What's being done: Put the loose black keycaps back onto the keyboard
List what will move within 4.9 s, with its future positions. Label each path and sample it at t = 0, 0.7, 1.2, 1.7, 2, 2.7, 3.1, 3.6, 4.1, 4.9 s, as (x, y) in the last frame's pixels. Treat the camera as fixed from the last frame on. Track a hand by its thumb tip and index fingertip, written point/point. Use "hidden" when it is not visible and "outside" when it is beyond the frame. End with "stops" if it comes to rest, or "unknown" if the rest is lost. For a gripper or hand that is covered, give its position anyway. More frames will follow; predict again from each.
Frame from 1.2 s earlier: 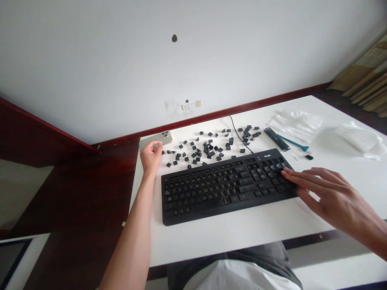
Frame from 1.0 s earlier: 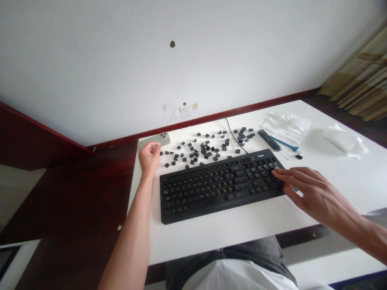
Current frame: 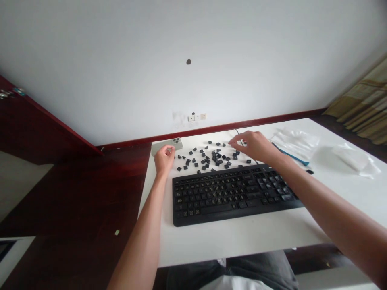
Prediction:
black keycap: (210, 143) (209, 141) (239, 144) (278, 168) (280, 179) (280, 184) (279, 182) (280, 183) (280, 182) hidden
right hand: (235, 144)/(231, 145) (211, 143)/(204, 142) (240, 145)/(239, 145) (285, 169)/(283, 168) (287, 178)/(284, 180) (285, 179)/(285, 185) (283, 179)/(284, 180) (284, 180)/(287, 181) (284, 179)/(286, 181) (266, 146)/(270, 149)

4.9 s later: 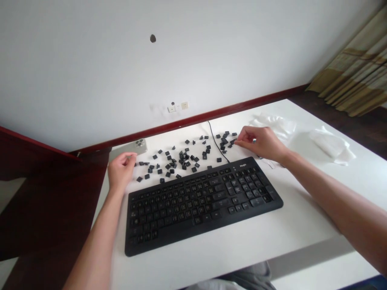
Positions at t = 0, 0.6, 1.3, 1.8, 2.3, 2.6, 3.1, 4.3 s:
left hand: (136, 157)/(136, 156) (136, 156)/(137, 157) (133, 158)/(135, 159) (131, 155)/(132, 159) (157, 169)/(161, 170) (156, 167)/(160, 166) (165, 169)/(171, 167) (178, 150)/(182, 152)

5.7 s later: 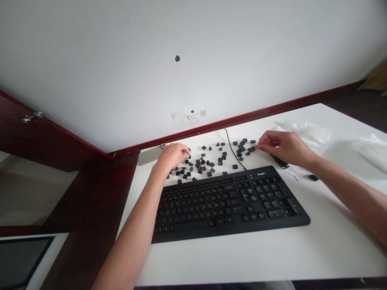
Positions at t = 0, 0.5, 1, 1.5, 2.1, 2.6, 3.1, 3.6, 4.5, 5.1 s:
left hand: (188, 155)/(189, 157) (191, 155)/(191, 158) (178, 147)/(178, 149) unknown
right hand: (254, 146)/(261, 148) (254, 146)/(261, 148) (255, 143)/(261, 145) (257, 143)/(253, 143) (245, 157)/(245, 159) (250, 175)/(251, 175) (250, 177)/(252, 178) (245, 175)/(248, 176) (220, 165)/(217, 168) (222, 171)/(217, 170)

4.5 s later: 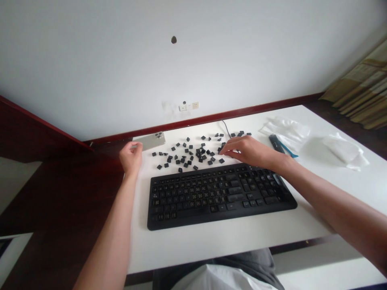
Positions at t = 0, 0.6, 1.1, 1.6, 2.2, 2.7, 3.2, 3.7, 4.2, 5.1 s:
black keycap: hidden (220, 160) (271, 170) (278, 188) (276, 190) (278, 190) (279, 192) (277, 192) hidden hidden
right hand: (223, 153)/(219, 156) (223, 159)/(218, 159) (275, 173)/(268, 170) (284, 192)/(274, 189) (283, 194)/(271, 190) (284, 193)/(273, 189) (283, 193)/(277, 193) (283, 197)/(279, 201) (280, 158)/(275, 158) (237, 135)/(233, 135)

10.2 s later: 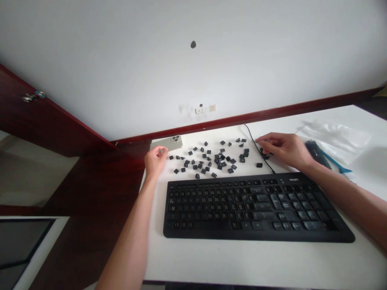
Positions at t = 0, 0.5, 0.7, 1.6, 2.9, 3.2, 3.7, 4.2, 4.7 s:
left hand: (166, 150)/(167, 152) (174, 152)/(174, 154) (171, 153)/(171, 154) (175, 162)/(175, 157) (207, 142)/(208, 144) (209, 143)/(209, 144) (208, 141)/(210, 143) (199, 132)/(200, 134) (160, 143)/(160, 143)
right hand: (258, 142)/(257, 143) (258, 143)/(257, 143) (258, 143)/(257, 144) (258, 144)/(257, 143) (285, 124)/(280, 124) (295, 120)/(290, 120) (281, 131)/(281, 136) (277, 137)/(280, 135) (276, 137)/(278, 136)

